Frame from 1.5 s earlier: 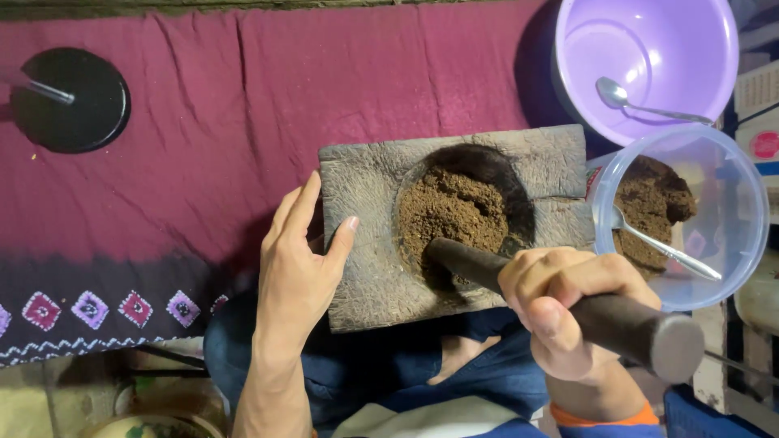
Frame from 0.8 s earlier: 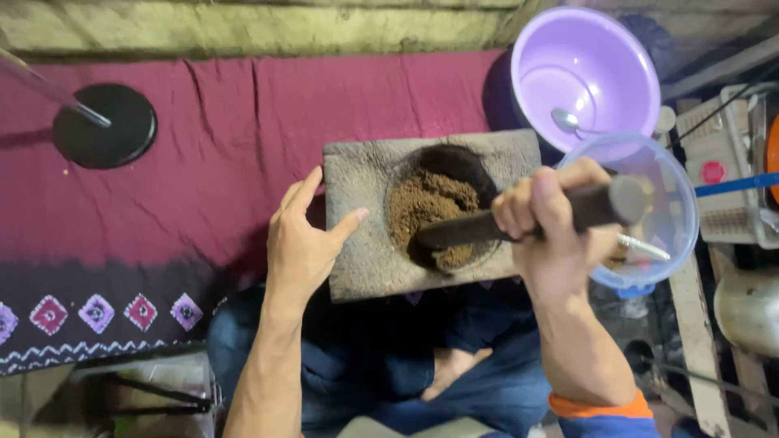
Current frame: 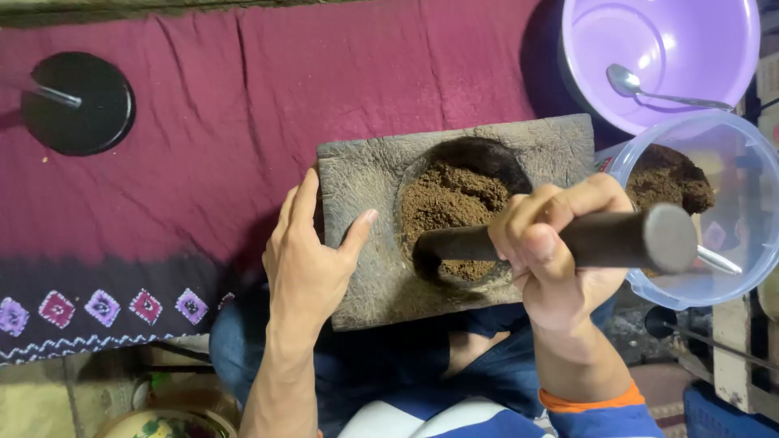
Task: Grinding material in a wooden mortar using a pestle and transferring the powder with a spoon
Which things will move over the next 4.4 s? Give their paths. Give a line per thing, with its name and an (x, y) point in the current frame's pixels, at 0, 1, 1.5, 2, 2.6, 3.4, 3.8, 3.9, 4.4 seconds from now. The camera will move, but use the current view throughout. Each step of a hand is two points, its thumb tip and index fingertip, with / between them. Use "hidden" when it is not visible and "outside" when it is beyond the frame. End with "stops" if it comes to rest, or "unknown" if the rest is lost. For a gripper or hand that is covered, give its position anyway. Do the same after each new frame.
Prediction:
dark wooden pestle: (548, 242) (594, 279) (709, 381) (559, 276) outside outside (632, 286) (629, 319) outside
left hand: (371, 216)/(310, 172) (360, 223)/(310, 176) (358, 230)/(312, 177) (365, 226)/(313, 177) (363, 235)/(313, 182) (361, 236)/(317, 180) stops
right hand: (534, 230)/(558, 231) (594, 270)/(620, 282) outside/(761, 412) (545, 246)/(561, 269) outside outside (628, 251)/(648, 279) (617, 288)/(636, 310) outside

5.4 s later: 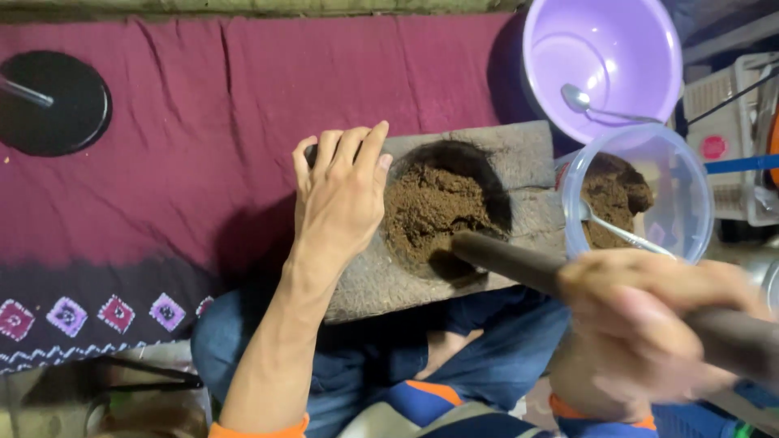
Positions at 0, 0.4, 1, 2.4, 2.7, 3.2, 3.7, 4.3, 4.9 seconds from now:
dark wooden pestle: (602, 296) (557, 253) (573, 286) (625, 273) (572, 239) (675, 284) (585, 246) (737, 278) (576, 217)
left hand: (388, 156)/(384, 121) (400, 198)/(389, 131) (434, 259)/(378, 172) (394, 178)/(371, 144) stops
right hand: (601, 296)/(667, 319) (558, 237)/(588, 257) (575, 277)/(602, 299) (694, 302)/(733, 326) (583, 223)/(595, 242) (717, 298)/(763, 341) (594, 218)/(618, 236) (721, 265)/(760, 323) (567, 185)/(599, 206)

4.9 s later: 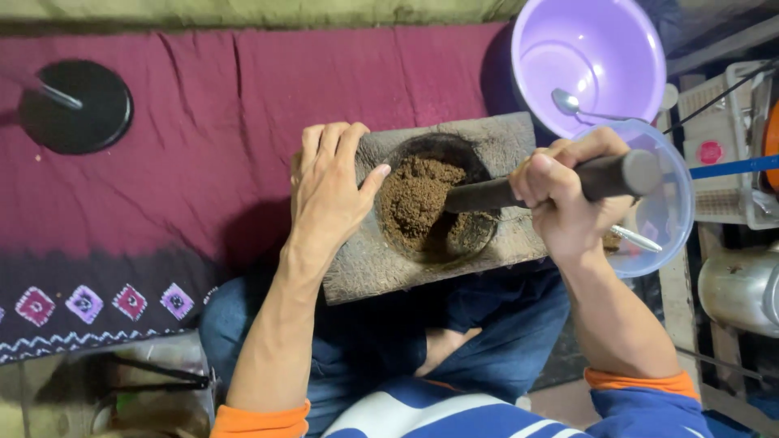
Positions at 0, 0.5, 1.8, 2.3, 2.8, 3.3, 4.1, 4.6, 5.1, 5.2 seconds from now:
dark wooden pestle: (545, 186) (675, 189) (507, 163) (568, 198) (568, 188) (529, 174) (524, 135) (522, 166) (652, 186) (660, 194)
right hand: (536, 157)/(565, 175) (751, 168)/(759, 186) (489, 133)/(523, 144) (567, 161)/(595, 186) (581, 197)/(616, 195) (544, 158)/(558, 167) (603, 131)/(601, 132) (509, 146)/(536, 160) (664, 150)/(707, 184) (727, 171)/(750, 225)

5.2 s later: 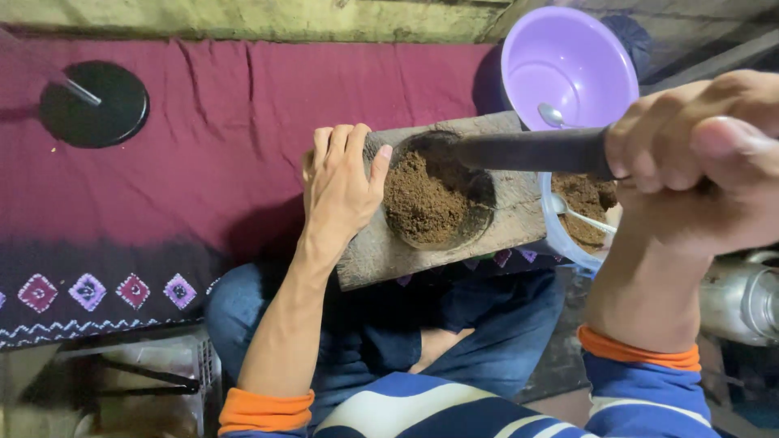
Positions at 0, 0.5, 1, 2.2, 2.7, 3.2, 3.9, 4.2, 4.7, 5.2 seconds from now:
dark wooden pestle: (621, 152) (440, 165) (496, 156) (498, 172) (468, 142) (487, 166) (446, 148) (457, 170) (537, 184) (462, 182)
left hand: (384, 146)/(373, 134) (382, 147)/(366, 131) (377, 154)/(367, 137) (375, 156)/(364, 133) (374, 155)/(364, 130) (374, 159)/(366, 136) (363, 157)/(362, 130) (361, 155)/(361, 129) (388, 184)/(366, 133) (373, 163)/(365, 126)
right hand: (669, 126)/(692, 174) (411, 151)/(428, 160) (507, 110)/(521, 133) (520, 136)/(545, 159) (454, 107)/(475, 124) (497, 133)/(512, 159) (431, 128)/(448, 134) (443, 164)/(470, 174) (559, 174)/(587, 199) (448, 154)/(467, 171)

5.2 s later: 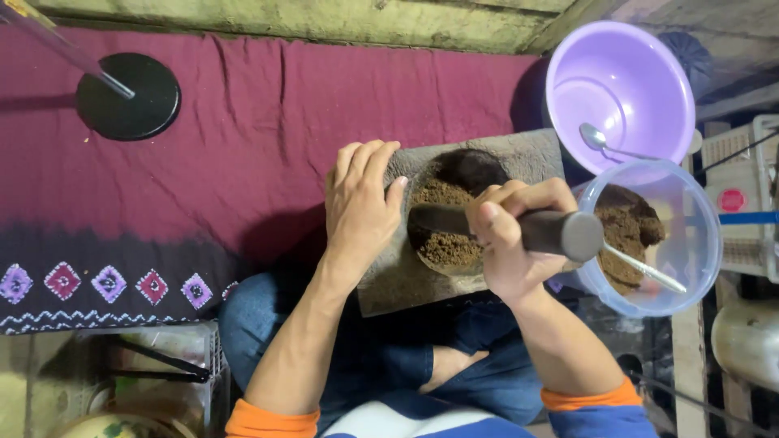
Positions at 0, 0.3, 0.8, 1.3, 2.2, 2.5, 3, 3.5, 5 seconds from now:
dark wooden pestle: (499, 226) (510, 246) (545, 250) (472, 220) (484, 229) (490, 250) (526, 247) (500, 248) (537, 198)
left hand: (401, 183)/(396, 144) (405, 193)/(398, 146) (408, 198)/(397, 152) (403, 193)/(396, 148) (399, 193)/(395, 149) (397, 193)/(396, 150) (390, 191)/(396, 149) (399, 189)/(395, 151) (410, 187)/(391, 149)
right hand: (487, 195)/(506, 215) (506, 226)/(530, 247) (565, 209)/(578, 238) (438, 201)/(468, 207) (449, 216)/(485, 229) (461, 229)/(492, 252) (523, 247)/(554, 265) (488, 220)/(512, 241) (550, 174)/(545, 193)

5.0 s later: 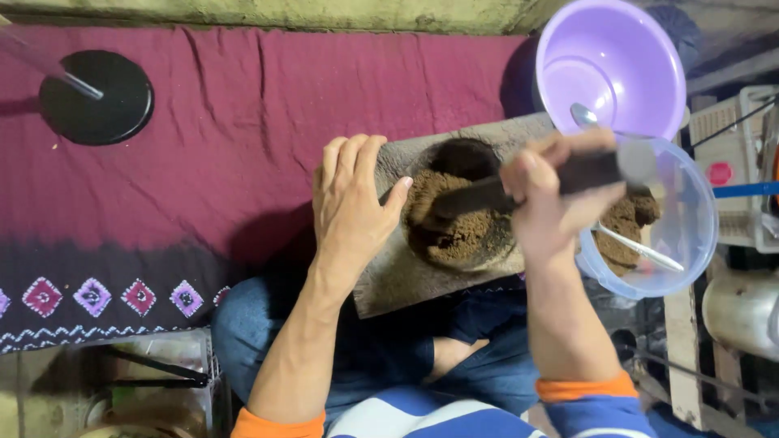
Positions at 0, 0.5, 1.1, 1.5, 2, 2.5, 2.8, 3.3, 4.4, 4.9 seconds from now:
dark wooden pestle: (536, 184) (533, 210) (573, 224) (507, 211) (539, 244) (501, 182) (494, 202) (613, 242) (534, 239) (579, 213)
right hand: (548, 159)/(543, 179) (530, 168)/(547, 187) (624, 194)/(630, 242) (486, 193)/(510, 204) (568, 229)/(553, 260) (514, 126)/(527, 163) (464, 180)/(477, 204) (631, 195)/(621, 241) (568, 241)/(573, 268) (657, 187)/(631, 219)

